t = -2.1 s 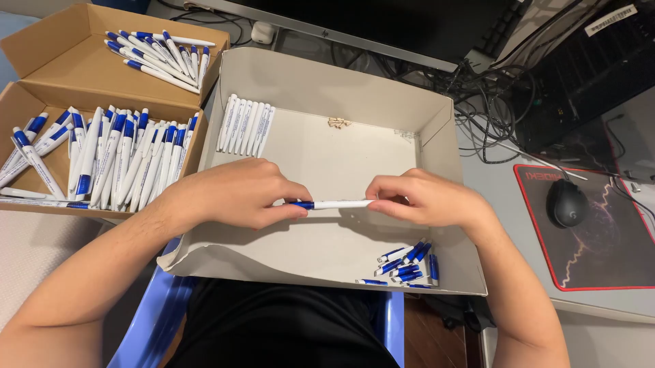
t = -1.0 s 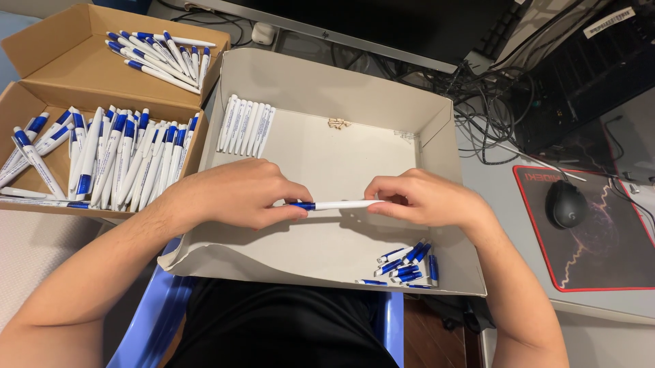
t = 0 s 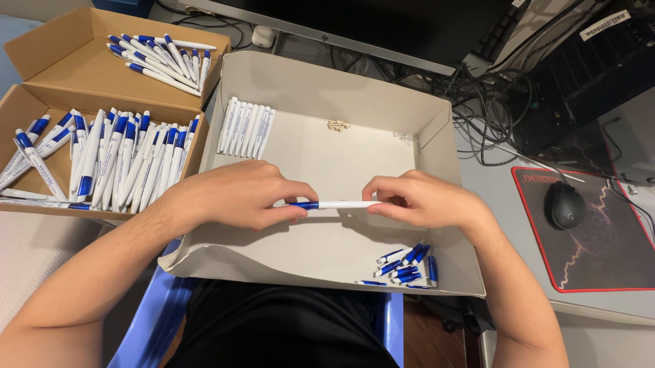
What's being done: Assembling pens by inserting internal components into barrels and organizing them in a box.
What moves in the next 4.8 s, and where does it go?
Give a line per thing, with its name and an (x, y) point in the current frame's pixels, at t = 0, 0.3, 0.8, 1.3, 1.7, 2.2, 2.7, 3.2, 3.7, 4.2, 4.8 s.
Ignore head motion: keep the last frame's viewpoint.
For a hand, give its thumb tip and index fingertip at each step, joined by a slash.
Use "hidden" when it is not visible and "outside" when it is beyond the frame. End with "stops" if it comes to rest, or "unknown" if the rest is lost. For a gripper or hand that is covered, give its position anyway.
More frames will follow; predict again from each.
white pen barrel: (355, 204) (359, 200) (362, 194) (360, 191) (359, 194) (359, 195) (359, 192) (380, 185) (395, 187) stops
blue pen top with white clip: (304, 205) (305, 200) (304, 163) (301, 168) (293, 188) (291, 187) (270, 147) (255, 126) (268, 155) (271, 160) (248, 193)
thin white ink refill: hidden hidden (320, 194) (318, 187) (317, 192) (317, 189) (325, 163) (319, 145) (331, 170) (335, 175) (274, 218)
small metal spring: hidden hidden hidden hidden hidden hidden hidden (349, 168) (356, 188) (366, 190) hidden
left hand: (301, 211)/(306, 214) (299, 206)/(310, 201) (297, 170)/(310, 165) (291, 169)/(302, 174) (301, 194)/(310, 196) (303, 188)/(311, 193) (295, 151)/(303, 149) (278, 127)/(287, 127) (298, 154)/(305, 158) (298, 164)/(303, 168) (234, 192)/(239, 197)
right hand: (373, 207)/(370, 207) (374, 205)/(371, 202) (378, 200)/(376, 199) (379, 196)/(373, 200) (376, 197)/(369, 203) (375, 198)/(369, 203) (374, 205)/(364, 208) (377, 204)/(377, 203) (379, 195)/(363, 193) (376, 197)/(367, 202) (382, 200)/(374, 205)

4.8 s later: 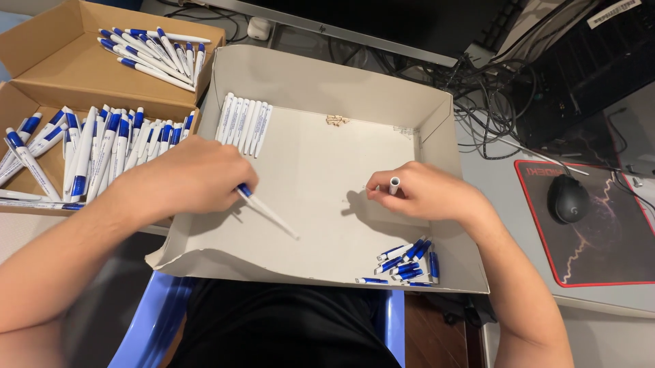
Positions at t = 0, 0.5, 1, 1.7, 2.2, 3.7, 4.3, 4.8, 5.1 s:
white pen barrel: (394, 187) (392, 195) (391, 196) (405, 152) (400, 130) (364, 168) (361, 166) (367, 159) (367, 162)
blue pen top with white clip: (245, 191) (273, 215) (268, 241) (253, 242) (282, 190) (323, 167) (321, 165) (321, 145) (314, 150)
thin white ink refill: (272, 216) (271, 241) (280, 250) hidden hidden hidden hidden hidden hidden
tiny beige pen insert: hidden (286, 234) (303, 246) stops
left hand: (231, 190)/(235, 196) (259, 211)/(254, 210) (259, 238)/(271, 240) (246, 243)/(248, 248) (271, 203)/(281, 190) (324, 157)/(325, 154) (324, 157)/(337, 144) (321, 158)/(330, 135) (316, 166)/(312, 147)
right hand: (382, 196)/(374, 202) (381, 204)/(372, 212) (380, 205)/(377, 212) (410, 154)/(414, 155) (399, 137)/(408, 133) (324, 183)/(310, 186) (322, 179)/(309, 185) (329, 168)/(325, 178) (332, 169)/(325, 180)

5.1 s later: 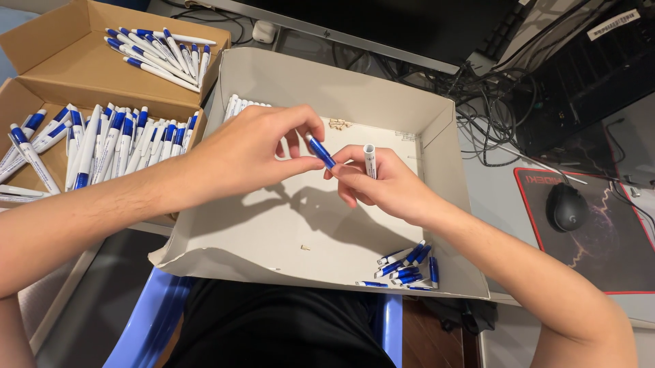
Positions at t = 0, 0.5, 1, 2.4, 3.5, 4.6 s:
white pen barrel: (370, 165) (377, 158) (370, 138) (357, 151) (221, 139) (229, 121)
blue pen top with white clip: (320, 151) (324, 166) (337, 206) (398, 256) stops
left hand: (320, 167)/(317, 149) (314, 171)/(315, 169) (328, 212)/(330, 205) (360, 155)/(344, 173) (226, 116)/(240, 104) (206, 74)/(175, 74)
right hand: (336, 171)/(329, 182) (349, 165)/(341, 180) (364, 154)/(357, 133) (354, 166)/(363, 170) (350, 179)/(357, 185) (355, 181)/(362, 188)

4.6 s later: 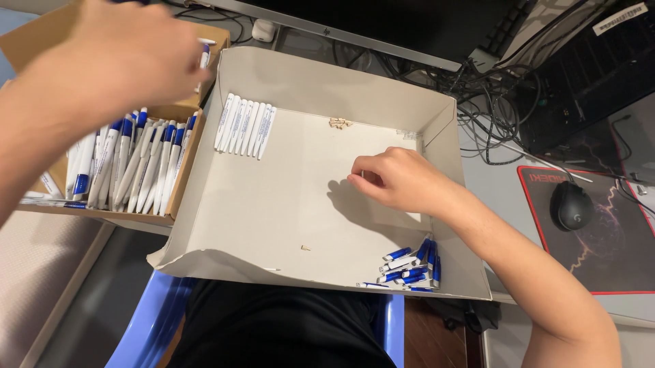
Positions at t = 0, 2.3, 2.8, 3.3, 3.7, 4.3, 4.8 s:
white pen barrel: hidden (261, 191) (300, 202) (322, 199) (335, 196) (339, 182) (346, 181)
blue pen top with white clip: hidden (273, 141) (297, 155) (302, 164) (296, 169) (300, 171) (299, 178)
left hand: (203, 71)/(172, 72) (277, 144)/(279, 129) (301, 159)/(303, 145) (307, 166)/(312, 163) (292, 170)/(320, 172) (296, 171)/(321, 173) (306, 185)/(312, 177)
right hand: (355, 179)/(362, 186) outside (508, 102)/(518, 112) (558, 288)/(569, 288) (580, 334)/(592, 332) (348, 190)/(342, 182) (358, 184)/(347, 187)

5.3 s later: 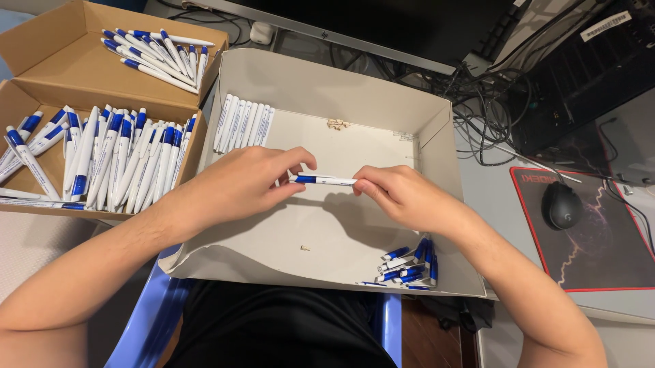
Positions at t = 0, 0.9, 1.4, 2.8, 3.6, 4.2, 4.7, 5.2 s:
left hand: (299, 189)/(307, 172) (307, 194)/(311, 187) (305, 186)/(309, 187) (304, 193)/(312, 187) stops

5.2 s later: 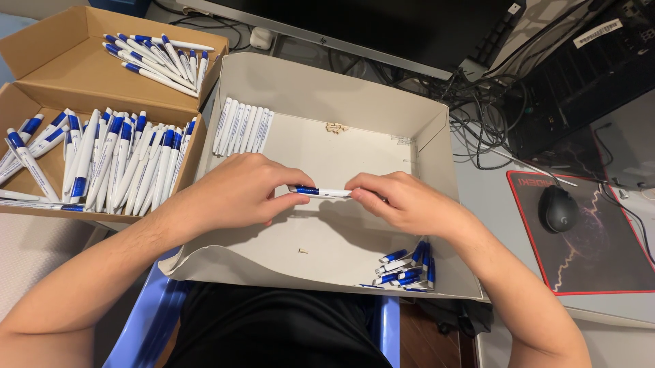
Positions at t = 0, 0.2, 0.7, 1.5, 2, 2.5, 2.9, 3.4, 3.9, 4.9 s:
white pen barrel: (344, 193) (347, 193) (347, 195) (351, 196) (354, 196) (353, 190) (353, 192) (353, 192) (354, 194) (368, 190)
blue pen top with white clip: (306, 190) (306, 190) (307, 191) (307, 193) (309, 189) (313, 184) (314, 185) (317, 187) (320, 186) (312, 177)
left hand: (303, 198)/(311, 194) (302, 198)/(310, 195) (302, 198)/(312, 194) (301, 200)/(312, 196) (303, 199)/(315, 190) (306, 199)/(315, 183) (304, 189)/(309, 193) (304, 181)/(296, 206) (304, 187)/(303, 193) (304, 184)/(313, 173)
right hand: (356, 190)/(350, 201) (355, 195)/(352, 201) (356, 194)/(351, 202) (354, 197)/(346, 197) (356, 203)/(350, 196) (359, 196)/(345, 194) (356, 198)/(348, 198) (357, 199)/(351, 198) (358, 201)/(353, 199) (361, 188)/(378, 207)

